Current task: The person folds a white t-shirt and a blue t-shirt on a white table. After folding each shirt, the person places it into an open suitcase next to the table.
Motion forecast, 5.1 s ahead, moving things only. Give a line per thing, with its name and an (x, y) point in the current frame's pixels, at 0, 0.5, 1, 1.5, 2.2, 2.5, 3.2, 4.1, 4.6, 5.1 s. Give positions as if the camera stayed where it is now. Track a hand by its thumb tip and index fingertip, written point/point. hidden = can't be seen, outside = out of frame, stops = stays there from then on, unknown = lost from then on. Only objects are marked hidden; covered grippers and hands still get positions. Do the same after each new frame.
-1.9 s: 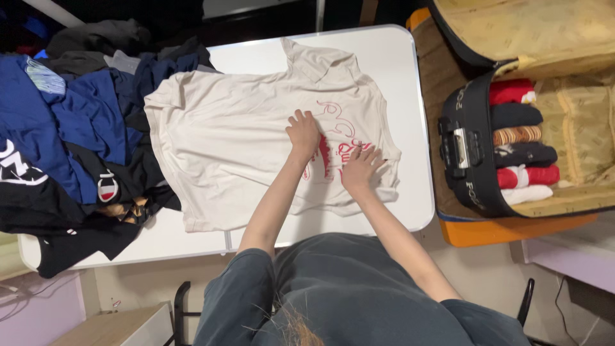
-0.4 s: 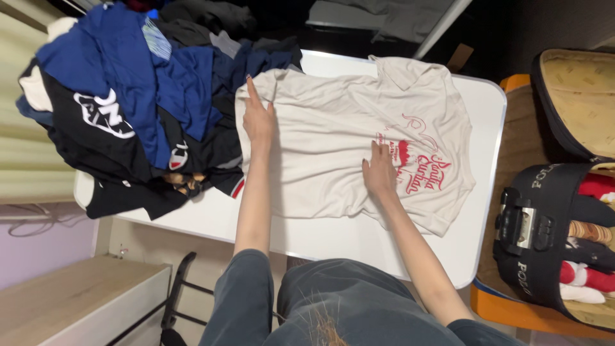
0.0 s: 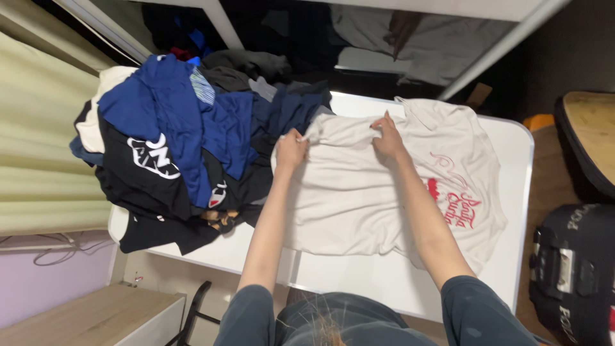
white t-shirt with red print: (384, 183) (371, 158) (378, 165) (374, 169) (369, 170) (372, 174) (373, 186) (380, 167) (378, 154) (382, 158)
left hand: (305, 139)/(298, 138) (307, 103)/(291, 76) (327, 233)/(331, 220) (319, 221)/(320, 211) (430, 258)/(430, 250) (431, 251)/(426, 246) (426, 273)/(423, 252) (405, 212)/(395, 205) (385, 208)/(379, 194) (385, 214)/(379, 195)
right hand: (377, 139)/(374, 129) (380, 103)/(391, 85) (393, 223)/(388, 212) (441, 258)/(451, 251) (473, 258)/(483, 252) (463, 252)/(460, 251) (457, 260)/(470, 255) (466, 182)/(489, 170) (466, 192)/(475, 190) (470, 182)/(475, 176)

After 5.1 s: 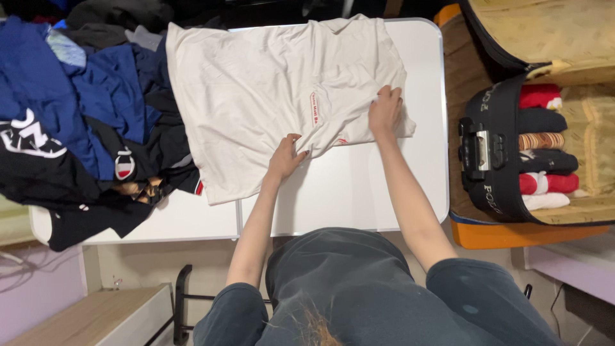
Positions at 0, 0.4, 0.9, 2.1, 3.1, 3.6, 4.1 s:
white t-shirt with red print: (288, 98) (292, 93) (293, 95) (292, 102) (293, 112) (295, 108) (299, 106)
left hand: (306, 153)/(298, 137) (261, 187)/(256, 174) (201, 146)/(202, 140) (191, 167)/(186, 138) (205, 139)/(196, 126) (288, 135)/(284, 127) (301, 144)/(297, 136)
right hand: (376, 101)/(380, 94) (317, 134)/(312, 130) (337, 119)/(337, 115) (345, 154)/(345, 151) (342, 106)/(338, 103) (378, 103)/(391, 101) (345, 67)/(351, 48)

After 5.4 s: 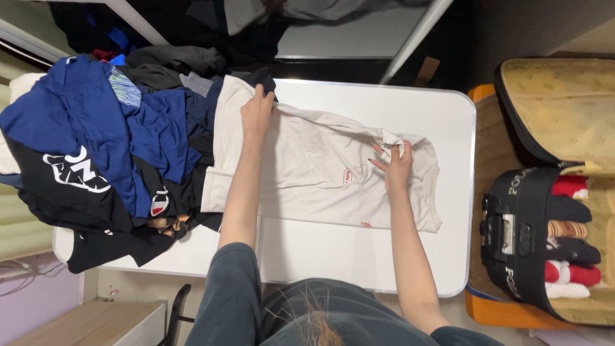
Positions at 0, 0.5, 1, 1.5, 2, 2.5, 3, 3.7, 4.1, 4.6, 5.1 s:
white t-shirt with red print: (325, 168) (319, 185) (314, 198) (317, 198) (316, 193) (318, 192) (320, 191) (321, 192) (336, 187) (336, 189) (331, 194)
left hand: (269, 104)/(268, 102) (243, 150)/(243, 149) (243, 189)/(221, 170) (247, 204)/(207, 189) (318, 219)/(316, 200) (367, 201)/(353, 195) (354, 197)/(345, 191) (314, 211)/(313, 194) (283, 213)/(282, 201) (227, 210)/(220, 211) (234, 227)/(232, 222)
right hand: (394, 145)/(394, 139) (411, 181)/(418, 180) (402, 216)/(409, 216) (382, 215)/(387, 207) (362, 202)/(369, 178) (391, 193)/(399, 187) (402, 206)/(411, 197) (371, 192)/(399, 180) (375, 155)/(397, 135) (293, 229)/(289, 207) (271, 237)/(265, 219)

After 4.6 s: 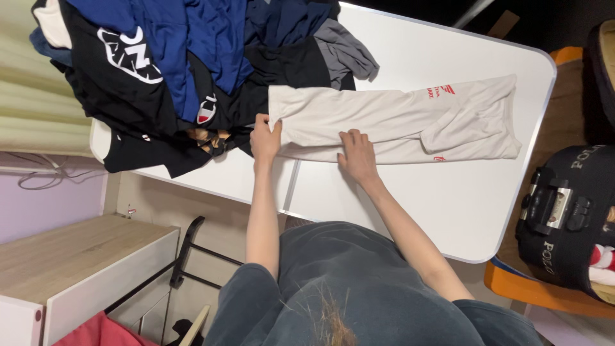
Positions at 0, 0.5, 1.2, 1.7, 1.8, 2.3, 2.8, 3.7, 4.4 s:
white t-shirt with red print: (396, 125) (390, 128) (385, 125) (374, 128) (371, 126) (378, 126) (383, 136) (373, 135) (376, 140)
left hand: (280, 122)/(272, 122) (283, 141)/(280, 137) (277, 120)/(281, 123) (263, 123)/(257, 116) (260, 120)/(250, 110) (285, 161)/(286, 142) (284, 141)/(278, 124) (318, 166)/(318, 151) (271, 160)/(275, 154)
right hand: (340, 156)/(342, 134) (317, 160)/(315, 141) (296, 148)/(296, 133) (309, 146)/(307, 133) (316, 146)/(314, 132) (330, 158)/(325, 141) (340, 127)/(342, 117) (333, 157)/(333, 152) (341, 164)/(339, 159)

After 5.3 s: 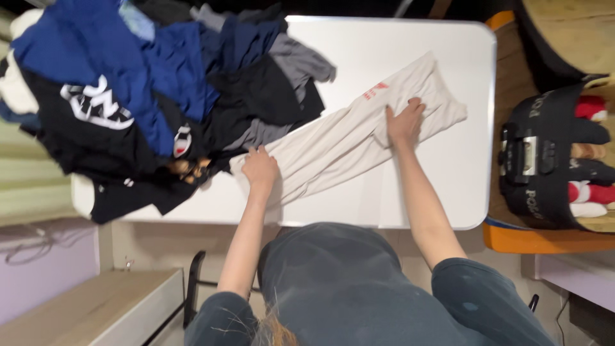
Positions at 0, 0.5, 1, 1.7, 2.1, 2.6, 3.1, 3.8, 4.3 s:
white t-shirt with red print: (356, 137) (349, 123) (355, 127) (349, 124) (348, 130) (349, 134) (356, 130) (350, 126) (354, 120)
left hand: (273, 159)/(263, 153) (334, 139)/(331, 136) (338, 144)/(335, 142) (334, 139)/(326, 115) (401, 139)/(408, 112) (406, 146)/(401, 129) (386, 130)/(386, 128) (325, 159)/(327, 158) (248, 159)/(240, 153)
right hand: (388, 110)/(410, 103) (429, 106)/(448, 89) (426, 59)/(435, 55) (403, 118)/(410, 96) (432, 148)/(434, 139) (432, 143)/(442, 125) (430, 94)/(435, 86) (375, 113)/(391, 91) (262, 193)/(269, 181)

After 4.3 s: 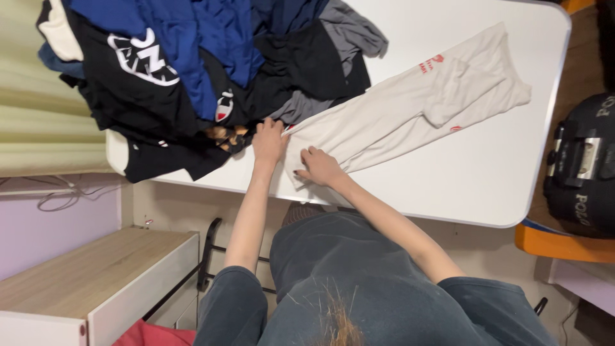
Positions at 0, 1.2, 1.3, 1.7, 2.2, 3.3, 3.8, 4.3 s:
white t-shirt with red print: (404, 111) (422, 105) (423, 106) (427, 102) (416, 95) stops
left hand: (286, 136)/(280, 129) (325, 127)/(321, 118) (329, 126)/(324, 112) (325, 120)/(315, 109) (332, 153)/(323, 151) (377, 140)/(367, 122) (368, 151)/(372, 134) (361, 143)/(364, 128)
right hand: (297, 173)/(305, 161) (358, 142)/(375, 132) (358, 145)/(374, 131) (391, 138)/(397, 127) (401, 109)/(434, 89) (422, 142)/(433, 137) (428, 142)/(440, 132) (436, 138)/(447, 128)

